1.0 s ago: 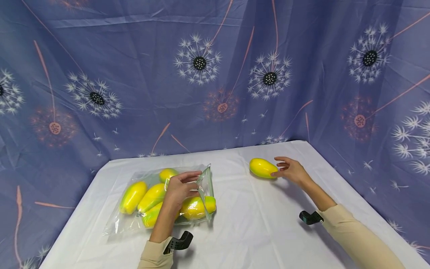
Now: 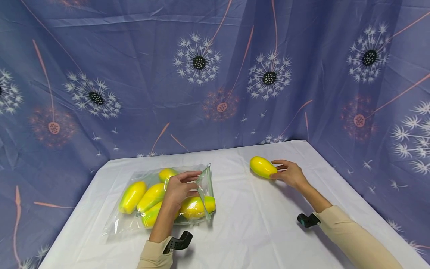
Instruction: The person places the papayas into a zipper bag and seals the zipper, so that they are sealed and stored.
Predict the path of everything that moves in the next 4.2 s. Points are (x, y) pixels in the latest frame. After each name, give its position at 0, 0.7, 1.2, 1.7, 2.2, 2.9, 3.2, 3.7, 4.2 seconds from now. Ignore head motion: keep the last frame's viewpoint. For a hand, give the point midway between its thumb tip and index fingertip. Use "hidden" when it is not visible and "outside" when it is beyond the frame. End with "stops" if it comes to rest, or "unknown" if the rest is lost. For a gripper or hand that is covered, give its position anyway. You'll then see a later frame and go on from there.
yellow papaya: (263, 167) (263, 167) (260, 166) (253, 171) (243, 183) (232, 197) (230, 197) (227, 197) (222, 196)
right hand: (273, 169) (273, 170) (270, 168) (262, 173) (253, 184) (242, 196) (240, 197) (236, 197) (231, 197)

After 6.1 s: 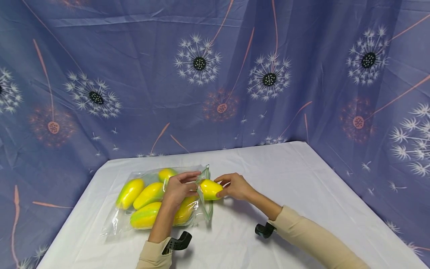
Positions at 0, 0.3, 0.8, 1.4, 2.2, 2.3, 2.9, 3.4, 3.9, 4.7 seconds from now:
yellow papaya: (210, 190) (208, 189) (205, 189) (203, 189) (199, 192) stops
right hand: (215, 191) (213, 190) (211, 192) (210, 191) (206, 195) (205, 196) (206, 196) (215, 191) (220, 188) (223, 187)

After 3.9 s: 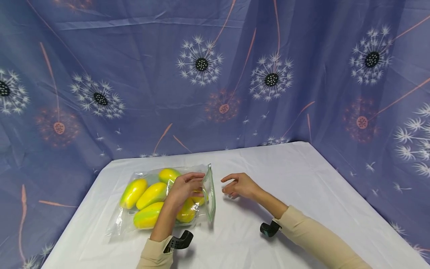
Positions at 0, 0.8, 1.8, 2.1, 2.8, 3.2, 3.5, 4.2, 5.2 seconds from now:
left hand: (204, 180) (204, 179) (213, 178) (210, 170) (213, 163) (213, 163) (212, 165) (211, 164) (210, 162)
right hand: (222, 188) (225, 187) (228, 187) (228, 187) (229, 185) (229, 185) (230, 184) (229, 176) (211, 169)

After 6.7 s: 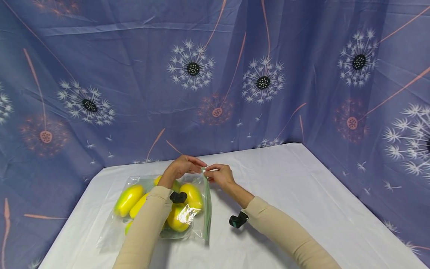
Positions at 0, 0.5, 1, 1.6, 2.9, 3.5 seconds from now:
left hand: (203, 169) (203, 169) (202, 169) (201, 166) (196, 159) (194, 154)
right hand: (204, 173) (204, 173) (204, 174) (204, 180) (208, 202) (211, 216)

